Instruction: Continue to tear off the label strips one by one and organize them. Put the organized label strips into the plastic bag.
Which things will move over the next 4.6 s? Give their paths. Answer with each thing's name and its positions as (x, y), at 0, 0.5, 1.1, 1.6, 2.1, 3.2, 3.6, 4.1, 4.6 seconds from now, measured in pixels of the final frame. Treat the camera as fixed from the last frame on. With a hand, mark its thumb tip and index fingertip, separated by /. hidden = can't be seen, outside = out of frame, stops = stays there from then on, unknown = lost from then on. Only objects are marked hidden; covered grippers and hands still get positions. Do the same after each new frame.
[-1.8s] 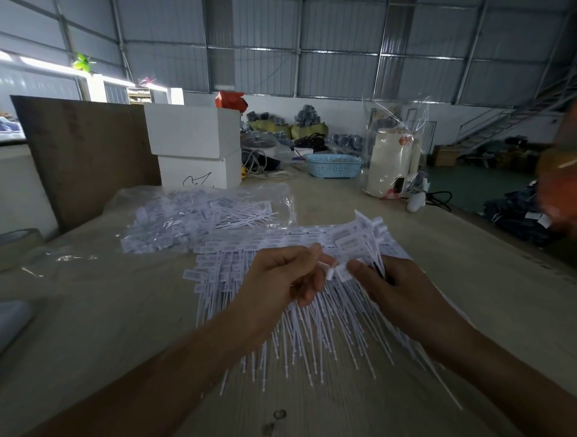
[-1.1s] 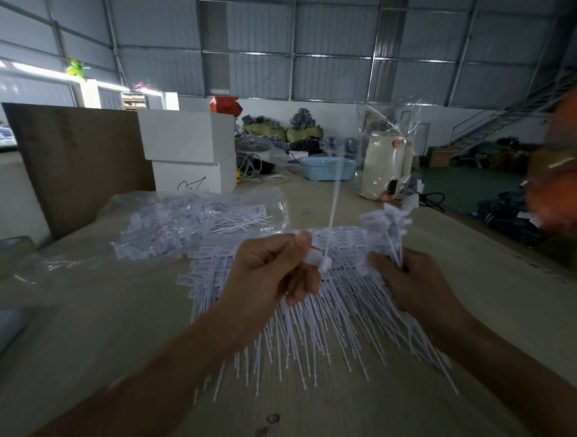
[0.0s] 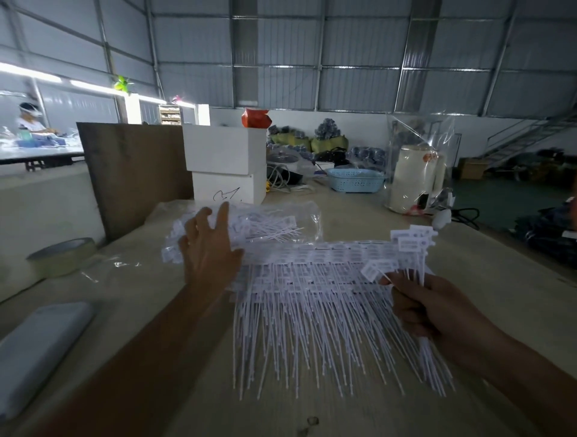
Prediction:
bunch of white label ties: (411, 257) (261, 201) (215, 241) (194, 241) (220, 228) hidden hidden hidden hidden
clear plastic bag of label ties: (245, 230) (223, 232) (225, 215) (221, 205) (217, 207) (244, 223) stops
left hand: (240, 248)/(224, 205) (229, 205)/(224, 216) (227, 197)/(230, 195) (224, 176)/(227, 173) (223, 167)/(228, 166) (242, 169)/(238, 137) (300, 281)/(303, 260) (294, 277)/(293, 257) (294, 275)/(295, 254)
right hand: (393, 275)/(378, 284) (259, 221)/(251, 227) (243, 240)/(226, 225) (214, 247)/(216, 252) (240, 232)/(238, 212) (326, 278)/(314, 264) (370, 285)/(365, 267) (381, 275)/(378, 257) (388, 269)/(380, 251)

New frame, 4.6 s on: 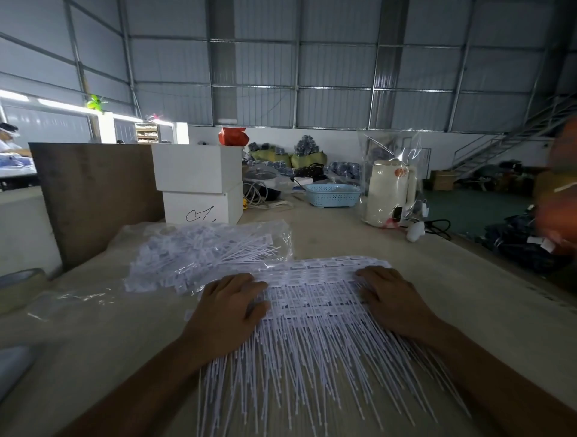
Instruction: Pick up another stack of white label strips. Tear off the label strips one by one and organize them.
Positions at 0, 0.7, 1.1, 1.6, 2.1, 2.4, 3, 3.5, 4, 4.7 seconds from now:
strip of joined white label ties: (307, 266) (307, 263) (301, 254) (305, 249) (300, 263) (311, 273) (304, 318) (251, 324) (255, 323) (249, 341)
left hand: (267, 299)/(267, 276) (245, 268)/(257, 256) (246, 254)/(252, 243) (243, 251)/(241, 233) (237, 263)/(246, 261) (234, 279)/(248, 280) (313, 287)/(314, 265) (324, 302)/(328, 281) (316, 316)/(331, 296) (334, 317)/(337, 302)
right hand: (364, 287)/(356, 268) (365, 278)/(355, 259) (361, 275)/(353, 258) (364, 267)/(354, 256) (382, 267)/(374, 267) (394, 270)/(382, 266) (364, 297)/(353, 292) (360, 284)/(361, 303) (367, 313)/(363, 319) (357, 308)/(356, 315)

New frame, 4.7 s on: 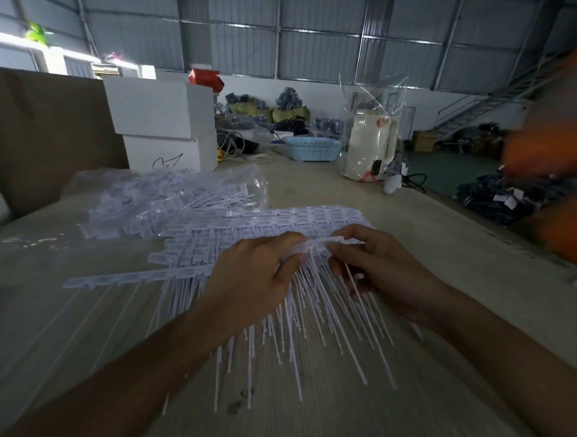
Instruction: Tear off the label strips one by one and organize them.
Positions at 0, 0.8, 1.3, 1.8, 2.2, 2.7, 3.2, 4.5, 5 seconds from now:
strip of joined white label ties: (212, 270) (213, 277) (208, 274) (204, 272) (214, 263) (207, 266) (201, 274) (219, 256) (218, 282)
bunch of white label ties: hidden hidden (339, 240) (373, 247) hidden hidden hidden (338, 226) (345, 233)
left hand: (304, 252)/(308, 239) (294, 250)/(303, 267) (310, 260)/(313, 249) (315, 256)/(321, 238) (317, 258)/(317, 238) (294, 253)/(296, 247) (300, 258)/(301, 258) (306, 228)/(321, 208) (314, 251)/(317, 230)
right hand: (328, 243)/(327, 251) (332, 248)/(323, 249) (336, 243)/(335, 232) (356, 239)/(341, 250) (318, 247)/(325, 277) (323, 250)/(324, 268) (322, 248)/(318, 252) (348, 236)/(329, 245) (336, 230)/(335, 255)

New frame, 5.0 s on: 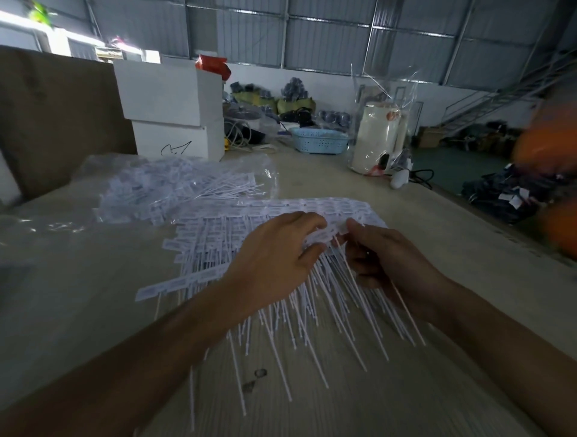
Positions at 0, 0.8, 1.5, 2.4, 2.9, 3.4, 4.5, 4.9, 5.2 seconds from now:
strip of joined white label ties: (230, 268) (230, 239) (228, 251) (233, 251) (239, 258) (238, 258) (257, 255) (267, 252) (290, 251)
bunch of white label ties: (356, 225) (340, 224) (338, 219) (355, 223) (340, 228) (340, 230) (358, 203) (360, 201) (366, 196)
left hand: (324, 241)/(328, 221) (314, 245)/(316, 236) (322, 241)/(323, 243) (324, 243)/(322, 219) (331, 260)/(332, 199) (330, 257)/(333, 203) (312, 231)/(313, 229) (305, 224)/(311, 233) (312, 228)/(321, 232)
right hand: (347, 221)/(346, 246) (337, 237)/(336, 253) (343, 235)/(340, 243) (348, 235)/(343, 209) (344, 241)/(330, 227) (347, 240)/(346, 262) (349, 221)/(336, 245) (352, 221)/(344, 247) (361, 215)/(358, 242)

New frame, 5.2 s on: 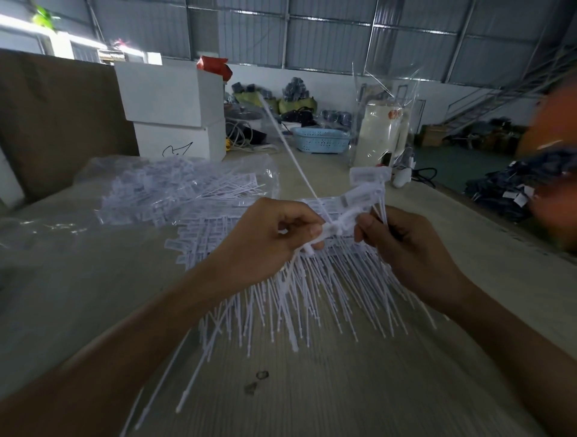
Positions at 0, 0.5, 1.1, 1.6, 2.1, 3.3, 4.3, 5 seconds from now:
strip of joined white label ties: (293, 250) (281, 239) (304, 226) (292, 237) (298, 246) (291, 233) (301, 234) (299, 235)
bunch of white label ties: (370, 195) (393, 185) (375, 190) (365, 194) (361, 198) (343, 200) (356, 195) (353, 215)
left hand: (315, 228)/(324, 231) (324, 228)/(326, 218) (320, 230)/(321, 200) (310, 220)/(316, 224) (313, 228)/(318, 241) (324, 238)/(325, 227) (308, 222)/(321, 226) (282, 229)/(321, 217)
right hand: (364, 214)/(361, 242) (385, 199)/(376, 223) (358, 215)/(361, 240) (353, 219)/(341, 243) (352, 219)/(338, 244) (339, 224)/(361, 255) (344, 228)/(345, 263) (347, 233)/(353, 266)

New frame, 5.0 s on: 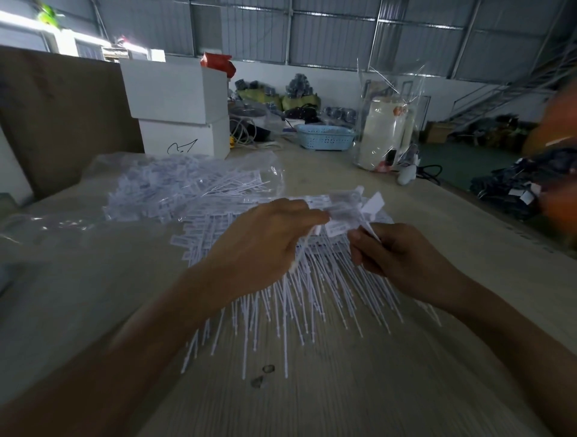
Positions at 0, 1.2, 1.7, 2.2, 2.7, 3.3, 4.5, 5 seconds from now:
strip of joined white label ties: (305, 232) (313, 223) (319, 230) (318, 226) (320, 222) (316, 229) (318, 229) (308, 223)
bunch of white label ties: (359, 213) (382, 186) (369, 190) (363, 197) (367, 193) (370, 192) (362, 200) (362, 215)
left hand: (288, 226)/(326, 214) (336, 233)/(335, 198) (320, 223)/(326, 224) (311, 217)/(323, 230) (308, 216)/(331, 215) (321, 232)/(337, 208) (309, 222)/(331, 226) (316, 226)/(329, 200)
right hand: (353, 231)/(359, 263) (363, 218)/(361, 243) (358, 224)/(350, 250) (349, 233)/(363, 262) (356, 226)/(373, 253) (361, 216)/(351, 242) (351, 234)/(361, 260) (362, 230)/(359, 258)

